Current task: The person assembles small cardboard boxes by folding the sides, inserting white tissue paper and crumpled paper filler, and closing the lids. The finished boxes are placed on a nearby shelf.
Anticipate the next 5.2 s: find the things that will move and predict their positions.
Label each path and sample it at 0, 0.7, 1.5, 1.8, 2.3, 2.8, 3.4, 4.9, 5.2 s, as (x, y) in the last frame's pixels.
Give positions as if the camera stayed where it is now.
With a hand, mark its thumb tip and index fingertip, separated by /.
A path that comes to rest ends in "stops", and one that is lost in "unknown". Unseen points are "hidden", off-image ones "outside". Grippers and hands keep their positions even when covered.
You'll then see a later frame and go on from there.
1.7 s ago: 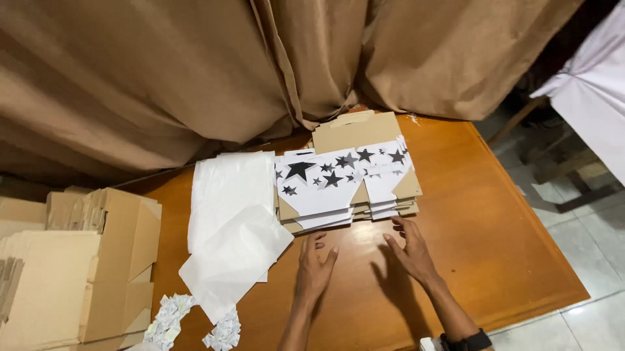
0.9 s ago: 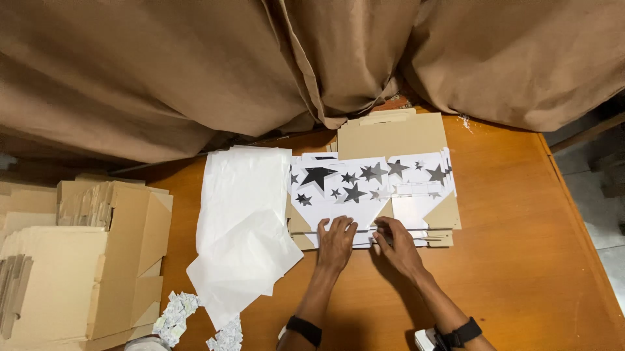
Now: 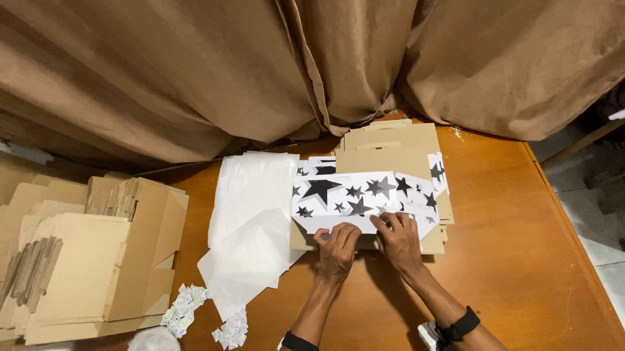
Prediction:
white star-patterned cardboard box: (365, 200) (327, 277) (332, 345) (331, 338) (323, 330) (325, 328) (333, 330) (330, 337) (330, 335)
left hand: (353, 236)/(358, 231) (314, 295)/(304, 275) (303, 315)/(298, 282) (318, 332)/(301, 285) (309, 314)/(296, 285) (323, 315)/(312, 282) (337, 316)/(321, 279) (338, 321)/(319, 280) (336, 325)/(318, 281)
right hand: (376, 234)/(373, 217) (386, 288)/(388, 284) outside/(386, 334) outside/(383, 327) outside/(345, 315) outside/(334, 318) outside/(355, 314) outside/(369, 348) (358, 350)/(373, 341)

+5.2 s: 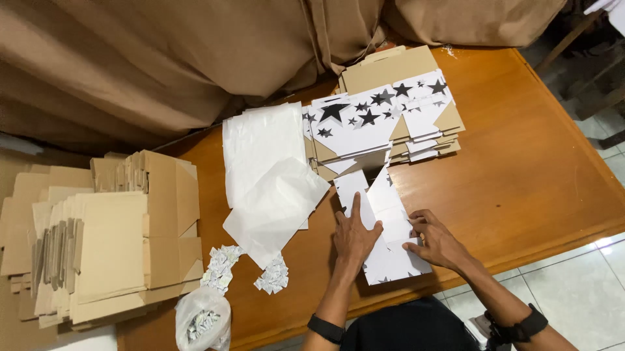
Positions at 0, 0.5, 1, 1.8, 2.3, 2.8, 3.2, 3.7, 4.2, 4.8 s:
white star-patterned cardboard box: (382, 226) (379, 228) (379, 224) (380, 221) (383, 220) (386, 218) (385, 220) (383, 224) (400, 193) (413, 184)
left hand: (381, 226)/(356, 192) (383, 228)/(354, 197) (380, 227)/(344, 201) (374, 215)/(345, 200) (377, 214)/(347, 198) (373, 214)/(334, 198) (364, 217)/(323, 202) (356, 228)/(309, 208) (372, 249)/(338, 222) (343, 218)/(339, 187)
right hand: (405, 247)/(416, 239) (397, 252)/(403, 227) (386, 186)/(386, 159) (390, 192)/(367, 189) (387, 196)/(368, 193) (400, 195)/(404, 175) (431, 217)/(427, 235) (443, 230)/(431, 240) (492, 203)/(447, 201) (501, 180)/(465, 175)

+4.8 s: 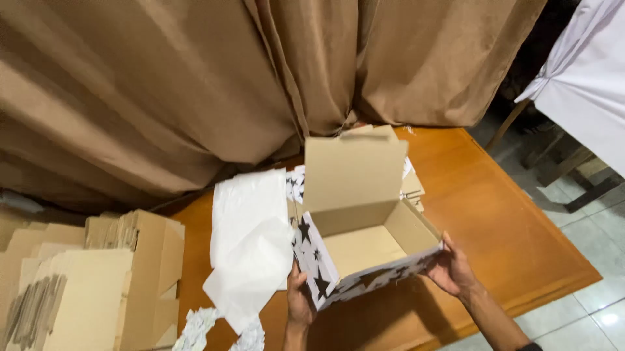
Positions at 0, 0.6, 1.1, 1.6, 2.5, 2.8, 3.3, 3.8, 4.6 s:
white star-patterned cardboard box: (363, 239) (369, 247) (376, 252) (368, 240) stops
white tissue paper sheet: (250, 273) (250, 273) (250, 273) (250, 273) (250, 273) (250, 265) (230, 267) (239, 231) (378, 230)
left hand: (304, 274)/(304, 243) (328, 270)/(324, 261) (331, 279)/(316, 272) (329, 277)/(315, 277) (257, 285)/(248, 277) (267, 289)/(255, 273) (262, 267)/(246, 254) (246, 250)/(242, 240) (312, 264)/(307, 261)
right hand: (447, 233)/(419, 229) (424, 261)/(422, 238) (426, 267)/(426, 246) unknown

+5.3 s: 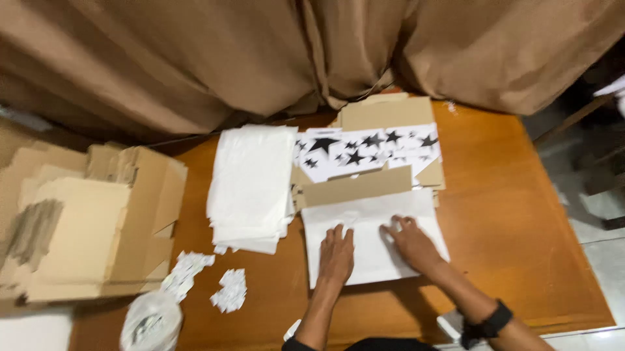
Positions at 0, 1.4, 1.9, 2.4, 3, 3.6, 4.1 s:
white tissue paper sheet: (373, 239) (357, 233) (367, 252) stops
small white filler packet: hidden hidden hidden (227, 299) (209, 291) (294, 269) (366, 248)
left hand: (354, 243)/(352, 229) (299, 262)/(294, 257) (231, 303)/(230, 301) (234, 301)/(229, 293) (210, 297)/(205, 296) (291, 266)/(290, 265) (362, 251)/(358, 248)
right hand: (397, 242)/(383, 224) (329, 248)/(327, 235) (246, 295)/(245, 287) (229, 300)/(228, 286) (216, 292)/(212, 288) (296, 268)/(297, 259) (375, 252)/(375, 242)

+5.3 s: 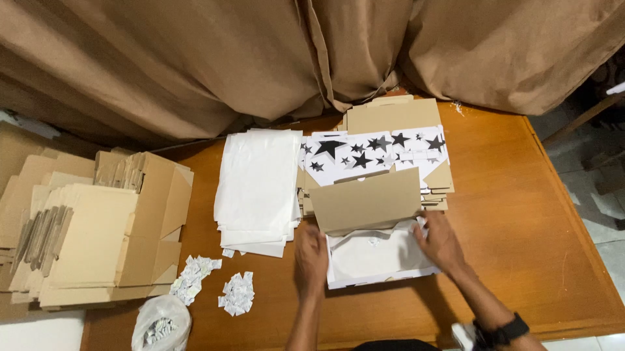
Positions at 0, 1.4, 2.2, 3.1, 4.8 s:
white star-patterned cardboard box: (375, 234) (380, 252) (379, 251) (379, 250) (370, 254)
left hand: (326, 233)/(319, 236) (374, 290)/(369, 263) (361, 283)/(367, 273) (372, 288)/(371, 277) (434, 324)/(419, 301)
right hand: (413, 228)/(420, 213) (393, 289)/(388, 265) (395, 285)/(386, 274) (395, 291)/(380, 281) (427, 226)/(422, 214)

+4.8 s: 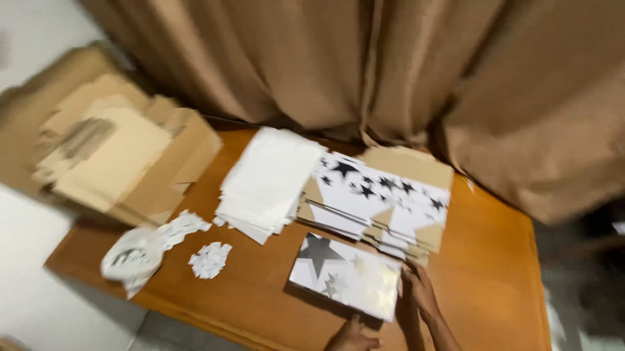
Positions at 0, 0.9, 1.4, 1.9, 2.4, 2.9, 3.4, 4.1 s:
white star-patterned cardboard box: (346, 277) (228, 261) (94, 243) outside outside outside outside outside

